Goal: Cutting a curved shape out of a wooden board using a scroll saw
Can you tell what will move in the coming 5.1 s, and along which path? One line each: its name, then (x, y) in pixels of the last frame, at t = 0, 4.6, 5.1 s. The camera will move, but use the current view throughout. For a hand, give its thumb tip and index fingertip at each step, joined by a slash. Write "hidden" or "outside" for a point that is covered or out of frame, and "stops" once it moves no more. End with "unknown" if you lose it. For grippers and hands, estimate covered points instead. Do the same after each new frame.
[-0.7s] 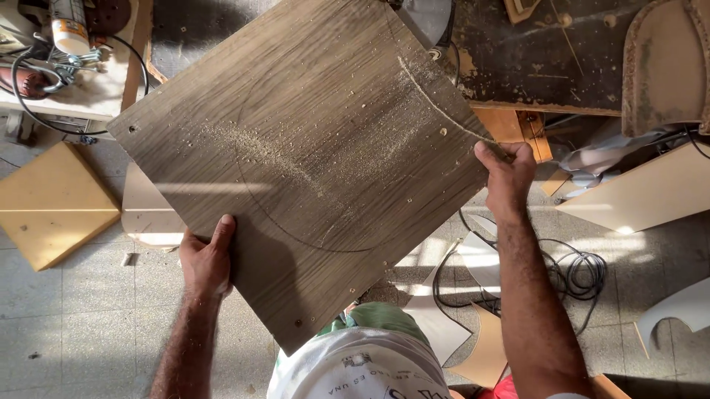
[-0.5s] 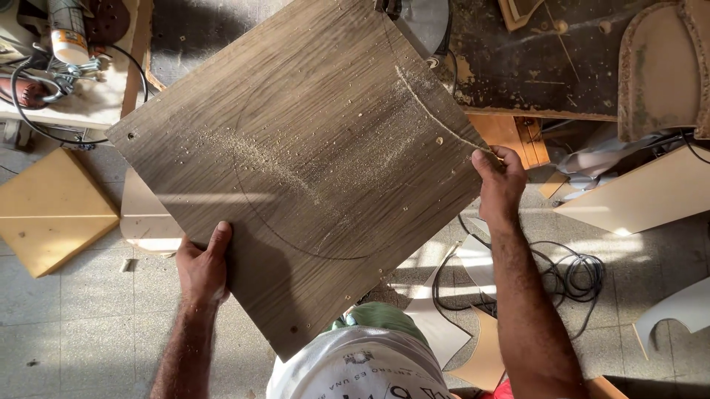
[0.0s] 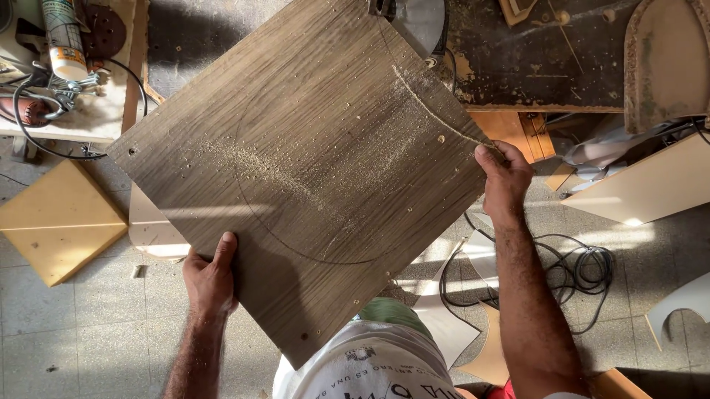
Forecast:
right hand: (475, 145)/(486, 141) (434, 210)/(433, 210) (433, 202)/(425, 201)

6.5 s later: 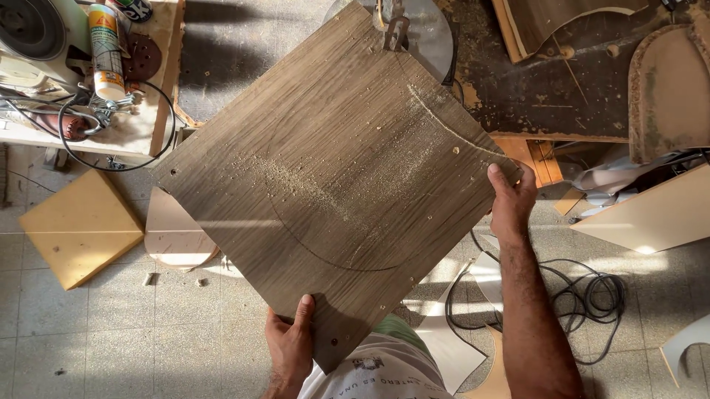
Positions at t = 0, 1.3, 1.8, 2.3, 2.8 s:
wood-grain board with a drawn curve: (336, 181) (330, 173) (322, 169) stops
left hand: (307, 296)/(297, 293) (295, 287)/(288, 291) (283, 280)/(276, 280) stops
right hand: (492, 167)/(506, 160) (486, 166)/(497, 164) (481, 166)/(492, 166) stops

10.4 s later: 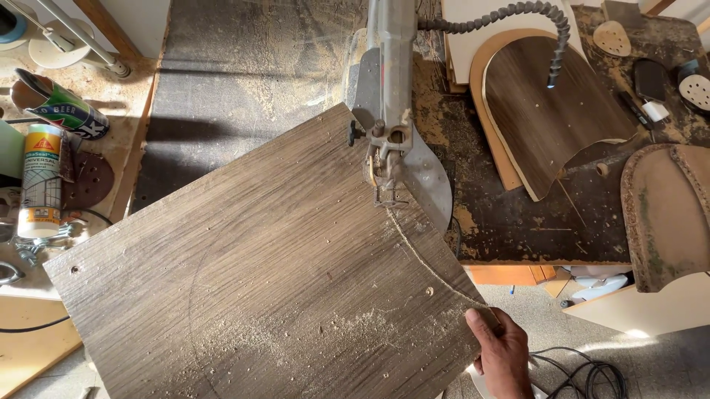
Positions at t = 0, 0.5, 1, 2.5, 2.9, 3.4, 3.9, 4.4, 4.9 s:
wood-grain board with a drawn curve: (272, 299) (277, 298) (279, 293) (264, 296) (257, 292) (251, 278) (251, 271) (250, 267) (249, 261)
right hand: (469, 314)/(469, 322) (465, 310)/(466, 318) (466, 310)/(463, 313) (458, 298)/(451, 287) (456, 296)/(450, 285) (448, 296)/(441, 288) (447, 293)/(440, 286) stops

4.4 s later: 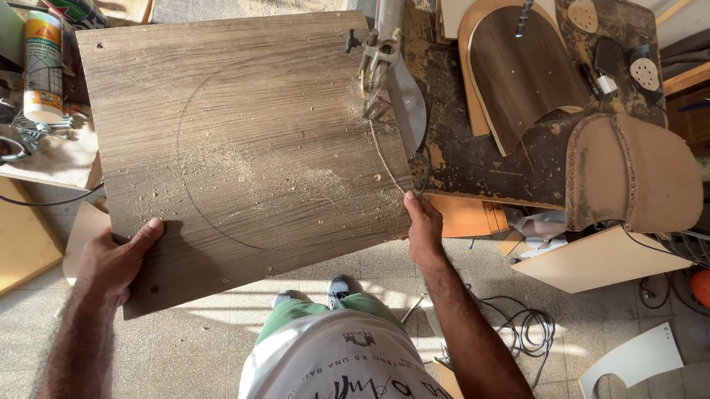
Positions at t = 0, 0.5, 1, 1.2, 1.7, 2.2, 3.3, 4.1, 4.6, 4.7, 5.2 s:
wood-grain board with a drawn curve: (248, 153) (248, 147) (249, 142) (249, 142) (250, 142) (252, 149) (277, 242) (403, 291) (410, 275) (409, 271) (422, 262)
left hand: (161, 222)/(154, 232) (158, 211)/(143, 227) (155, 204)/(151, 212) (155, 202)/(151, 213) (156, 206)/(136, 232) (161, 213)/(140, 247) (242, 364)/(237, 355) (274, 371)/(265, 325) (290, 367)/(281, 307) (291, 362)/(280, 304) (304, 366)/(297, 304)
right hand: (407, 194)/(402, 193) (406, 193)/(401, 191) (406, 191)/(399, 193) (406, 190)/(399, 191) (408, 189)/(403, 187) (422, 188)/(418, 190) (329, 362)/(320, 375) (487, 377)/(478, 376) (491, 365)/(518, 344) (493, 361)/(518, 339) (507, 343)/(530, 322)

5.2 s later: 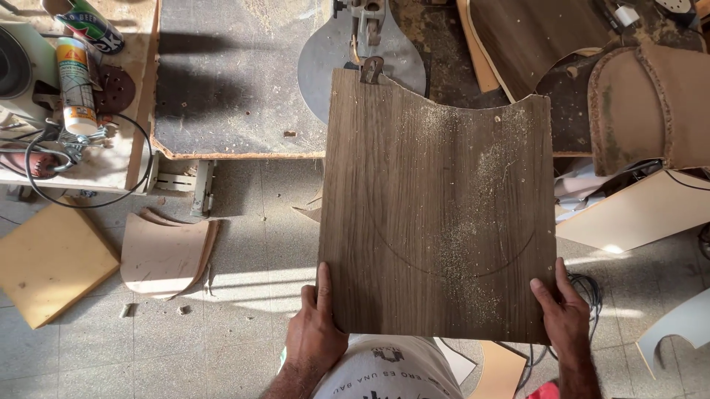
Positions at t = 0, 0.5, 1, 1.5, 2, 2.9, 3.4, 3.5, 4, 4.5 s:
wood-grain board with a drawn curve: (438, 213) (450, 205) (452, 202) (452, 201) (454, 196) (455, 191) (456, 187) (457, 186) (457, 184) (459, 180)
left hand: (335, 322)/(321, 265) (353, 322)/(343, 262) (354, 318)/(346, 259) (359, 315)/(347, 258) (366, 311)/(351, 255) (370, 306)/(354, 251) (372, 305)/(357, 249) (372, 304)/(357, 249) (377, 302)/(361, 247) (377, 300)/(362, 244)
right hand: (535, 283)/(559, 262) (551, 263)/(571, 244) (553, 258)/(572, 239) (553, 255)/(572, 236) (556, 249)/(574, 231) (556, 242)/(573, 224) (559, 236)/(577, 217) (560, 235)/(577, 217) (561, 231)/(579, 211) (562, 226)/(578, 208)

